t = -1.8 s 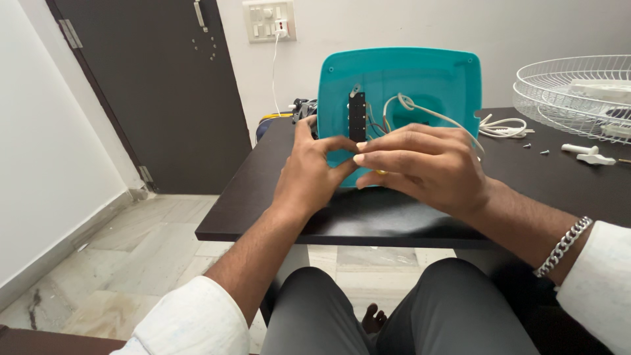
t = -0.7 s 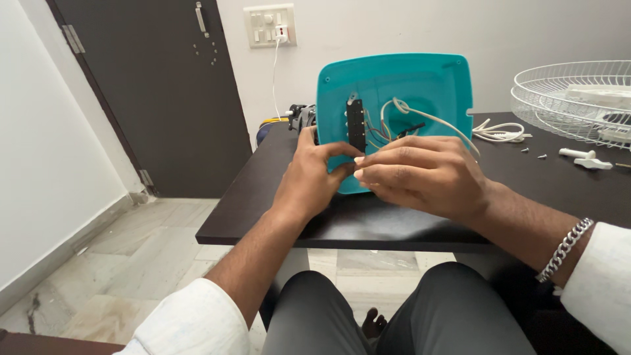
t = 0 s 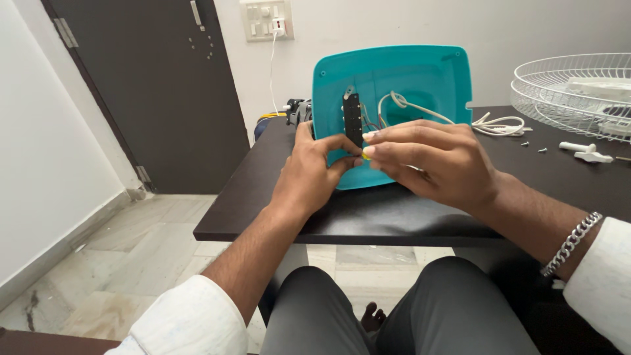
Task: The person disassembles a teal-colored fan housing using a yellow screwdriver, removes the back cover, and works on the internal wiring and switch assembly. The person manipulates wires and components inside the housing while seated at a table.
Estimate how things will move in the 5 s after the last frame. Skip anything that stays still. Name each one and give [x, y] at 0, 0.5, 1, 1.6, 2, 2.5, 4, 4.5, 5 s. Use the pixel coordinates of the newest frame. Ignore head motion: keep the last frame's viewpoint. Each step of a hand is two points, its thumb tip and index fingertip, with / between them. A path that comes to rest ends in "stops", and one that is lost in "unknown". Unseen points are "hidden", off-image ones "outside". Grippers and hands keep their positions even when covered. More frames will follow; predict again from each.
teal fan base housing: [391, 113] [394, 114] [402, 111] [400, 107] [397, 104] [394, 103] [396, 98] [395, 99] [391, 103]
yellow screwdriver: [368, 156] [375, 156] [383, 152] [382, 133] [371, 141] [387, 148] [392, 134] [383, 130] [375, 126]
left hand: [358, 162]/[357, 153] [358, 161]/[356, 148] [339, 139]/[352, 126] [341, 139]/[345, 113] [338, 140]/[338, 104] [345, 145]/[326, 90] [346, 143]/[317, 81] [348, 145]/[318, 84] [339, 142]/[320, 86]
right hand: [375, 170]/[373, 151] [371, 172]/[378, 153] [376, 170]/[379, 140] [368, 149]/[373, 114] [371, 150]/[360, 122] [380, 161]/[388, 130] [382, 148]/[398, 114] [370, 150]/[371, 98] [376, 131]/[361, 87]

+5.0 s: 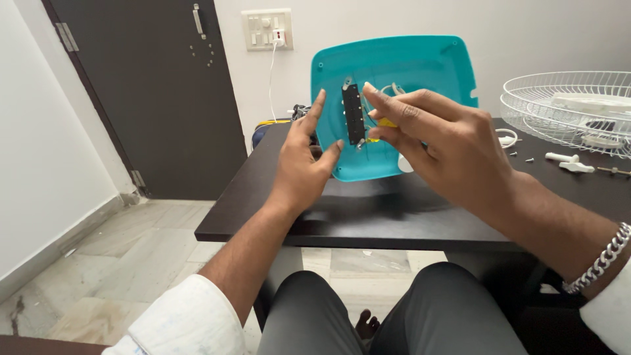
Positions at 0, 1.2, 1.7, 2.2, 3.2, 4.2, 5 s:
yellow screwdriver: [380, 129] [389, 126] [388, 128] [392, 130] [376, 144] [378, 143] [384, 141]
right hand: [380, 134]/[367, 89] [386, 136]/[388, 96] [391, 133]/[388, 98] [397, 131]/[397, 92] [373, 158]/[367, 124] [375, 153]/[372, 123] [383, 149]/[382, 121]

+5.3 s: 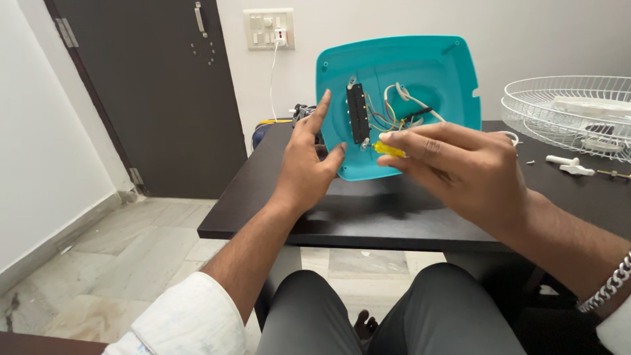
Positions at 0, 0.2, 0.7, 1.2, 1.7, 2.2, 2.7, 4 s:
yellow screwdriver: [388, 149] [378, 141] [394, 147] [393, 147] [396, 146] [389, 144] [378, 132] [384, 144]
right hand: [389, 164]/[388, 139] [389, 165]/[385, 148] [400, 162]/[400, 136] [400, 161]/[401, 137] [401, 160]/[403, 135] [388, 160]/[388, 126] [381, 141]/[371, 115] [386, 153]/[384, 132]

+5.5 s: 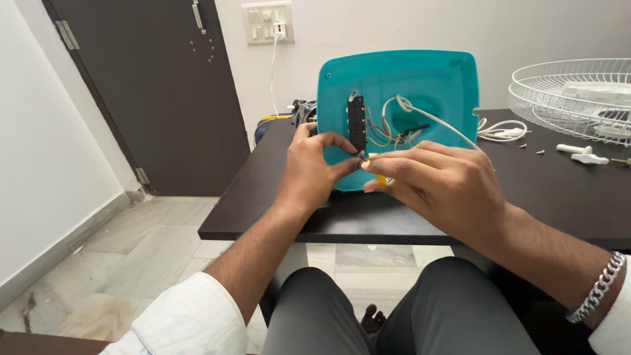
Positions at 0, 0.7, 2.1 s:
right hand: [375, 188]/[372, 166] [377, 192]/[372, 171] [378, 185]/[354, 172]

